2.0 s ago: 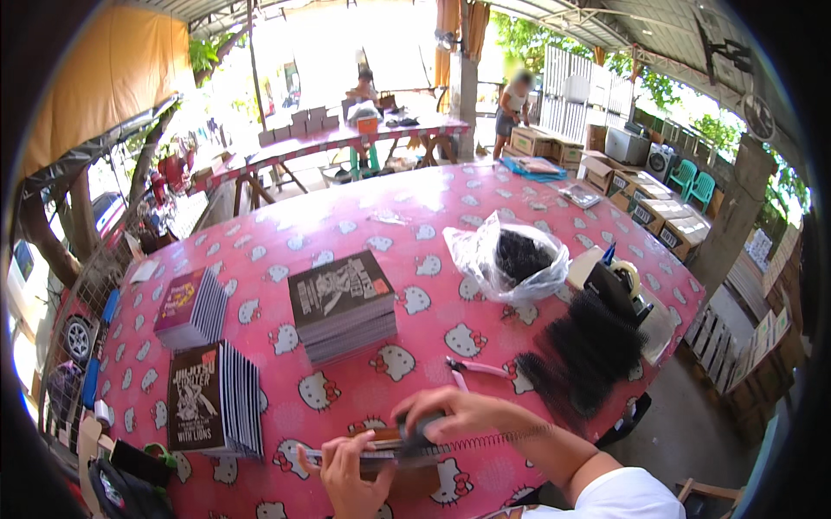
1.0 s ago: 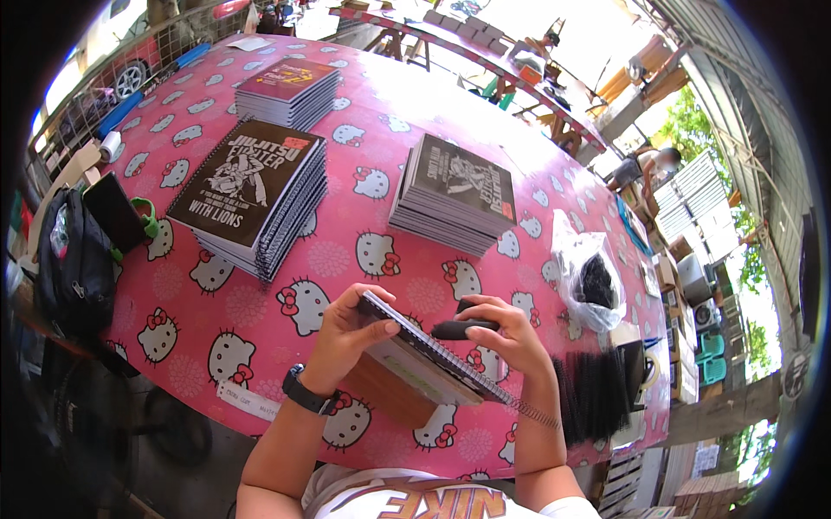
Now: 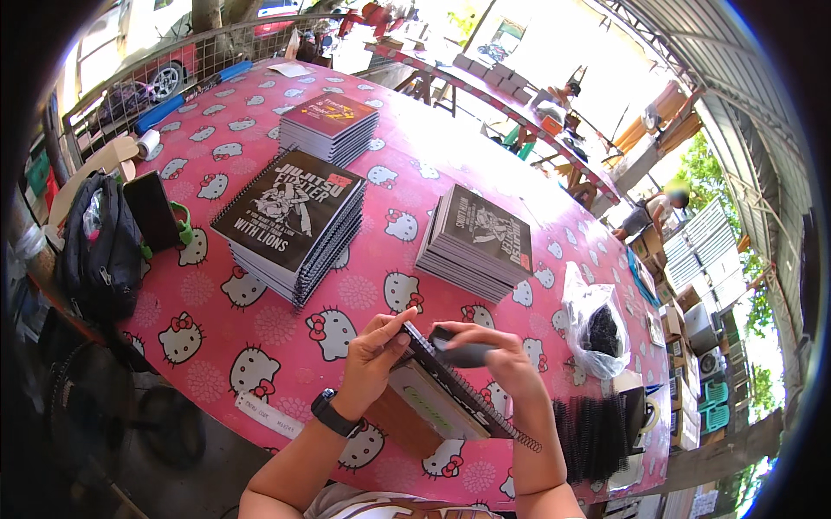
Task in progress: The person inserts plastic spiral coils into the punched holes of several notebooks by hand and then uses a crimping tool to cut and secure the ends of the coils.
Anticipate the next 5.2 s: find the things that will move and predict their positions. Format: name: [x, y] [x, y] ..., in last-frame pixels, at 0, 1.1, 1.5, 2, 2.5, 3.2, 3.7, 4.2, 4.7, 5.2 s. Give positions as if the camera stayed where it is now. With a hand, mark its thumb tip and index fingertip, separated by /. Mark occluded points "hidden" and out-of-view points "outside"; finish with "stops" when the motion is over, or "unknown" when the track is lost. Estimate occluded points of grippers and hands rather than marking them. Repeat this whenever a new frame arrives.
black Jiujitsu Fighter notebook: [451, 385] [502, 417] [506, 394] [271, 205] [271, 199] [265, 196] [295, 202] stops
black Jiujitsu Fighter notebook: [490, 230] [490, 230] [490, 230] [490, 230] [490, 230] [539, 270] [489, 400] [489, 391] [442, 395] [439, 395]
black half-round pad: [461, 349] [484, 363] stops
black plastic spiral coil: [474, 391] [520, 407] [517, 386] hidden hidden hidden hidden hidden hidden hidden
left hand: [408, 339]/[412, 307] [496, 403]/[504, 390] [454, 360]/[455, 345] [347, 158]/[335, 153] [365, 175]/[347, 175] [356, 190]/[344, 173] [446, 364]/[453, 335] [433, 362]/[437, 334] [308, 277]/[289, 241] [249, 245]/[229, 224]
right hand: [487, 339]/[458, 331] [507, 414]/[529, 399] [519, 419]/[551, 363] [518, 378]/[522, 360] [532, 258]/[538, 259] [566, 313]/[566, 320] [505, 433]/[522, 427] [487, 432]/[495, 423] [456, 451]/[465, 425] [527, 419]/[534, 406]

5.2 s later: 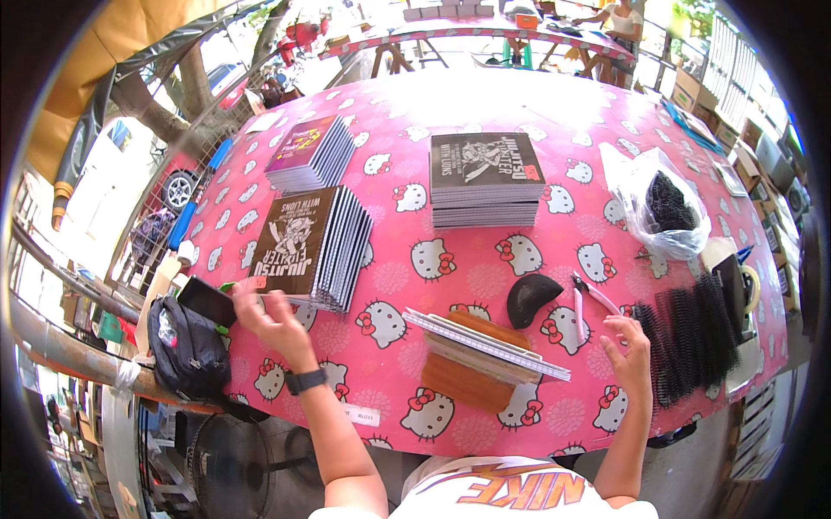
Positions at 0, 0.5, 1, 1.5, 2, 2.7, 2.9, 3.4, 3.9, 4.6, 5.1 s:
black Jiujitsu Fighter notebook: [486, 346] [486, 346] [486, 346] [467, 346] [463, 343] [460, 344] stops
black half-round pad: [530, 298] [530, 298] [530, 298] [530, 298] [530, 298] [530, 298] [530, 298] [509, 307] [531, 304] [544, 328] [570, 357]
black plastic spiral coil: hidden hidden hidden [642, 353] [619, 348] [574, 383] [580, 378] [581, 387] [579, 386] [588, 392] [593, 400]
left hand: [275, 291]/[255, 283] [241, 282]/[243, 273] [537, 388]/[504, 323] [552, 371]/[552, 347] [541, 368]/[545, 359] [536, 374]/[541, 366] [538, 376]/[547, 365] [538, 384]/[541, 375] [539, 376]/[541, 366] [541, 384]/[537, 367] [528, 379]/[532, 362]
right hand: [603, 340]/[607, 323] [614, 330]/[620, 317] [621, 319]/[633, 307] [621, 331]/[623, 314] [588, 322]/[588, 303] [571, 383]/[554, 363] [560, 385]/[552, 353] [510, 310]/[504, 277] [521, 330]/[526, 302] [555, 333]/[531, 320] [593, 379]/[552, 351]

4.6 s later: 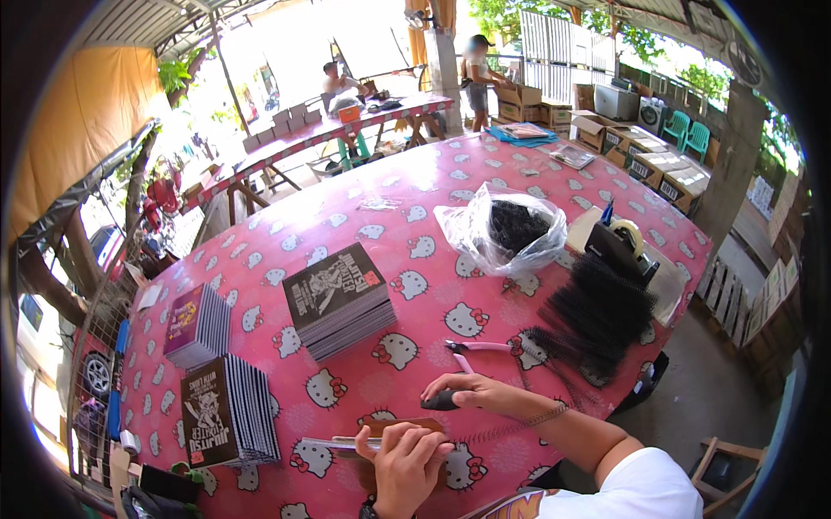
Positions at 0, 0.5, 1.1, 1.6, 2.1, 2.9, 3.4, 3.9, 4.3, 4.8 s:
black Jiujitsu Fighter notebook: [370, 446] [372, 445] [393, 446] [389, 449] [377, 445] [385, 439] [387, 437] [385, 444] [384, 440] [393, 438]
black half-round pad: [440, 400] [462, 416] [468, 418] [444, 447] [431, 437] [428, 425] [407, 407] [398, 410] [367, 405] [366, 397]
black plastic spiral coil: [504, 429] [503, 437] [504, 441] [479, 447] [460, 452] [441, 446] [421, 438] [412, 441] [394, 437] [401, 432]
left hand: [457, 446]/[446, 435] [448, 446]/[439, 433] [424, 449]/[404, 438] [406, 451]/[387, 445] [400, 448]/[360, 427] [372, 438]/[331, 421] [371, 439]/[339, 421] [347, 440]/[328, 427] [329, 434]/[321, 425] [335, 433]/[328, 427]
right hand: [448, 400]/[429, 398] [488, 424]/[450, 418] [460, 433]/[452, 412] [447, 454]/[430, 434] [455, 457]/[414, 439] [437, 443]/[422, 430] [414, 431]/[411, 416] [390, 425]/[388, 412] [379, 428]/[373, 416] [358, 409]/[360, 405]

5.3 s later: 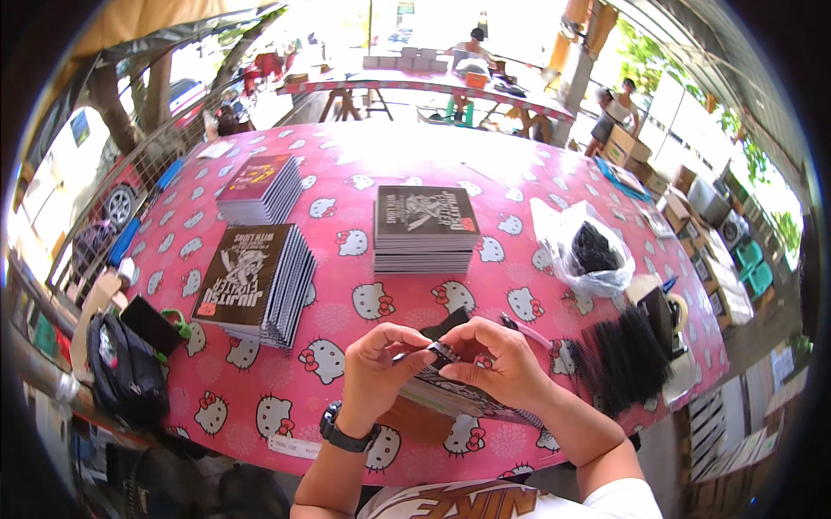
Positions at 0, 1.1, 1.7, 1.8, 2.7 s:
black Jiujitsu Fighter notebook: [470, 387] [228, 263] [245, 274] [243, 275] [238, 272]
black Jiujitsu Fighter notebook: [426, 210] [426, 210] [426, 210] [426, 210] [404, 326]
black plastic spiral coil: [483, 383] [188, 247] [209, 267] [207, 269] [202, 269]
left hand: [428, 356]/[419, 341] [168, 294]/[166, 283] [195, 307]/[193, 296] [198, 308]/[196, 297] [345, 323]/[355, 301]
right hand: [441, 377]/[444, 344] [560, 331]/[560, 309] [475, 274]/[475, 264] [451, 253]/[451, 242] [425, 380]/[419, 364]

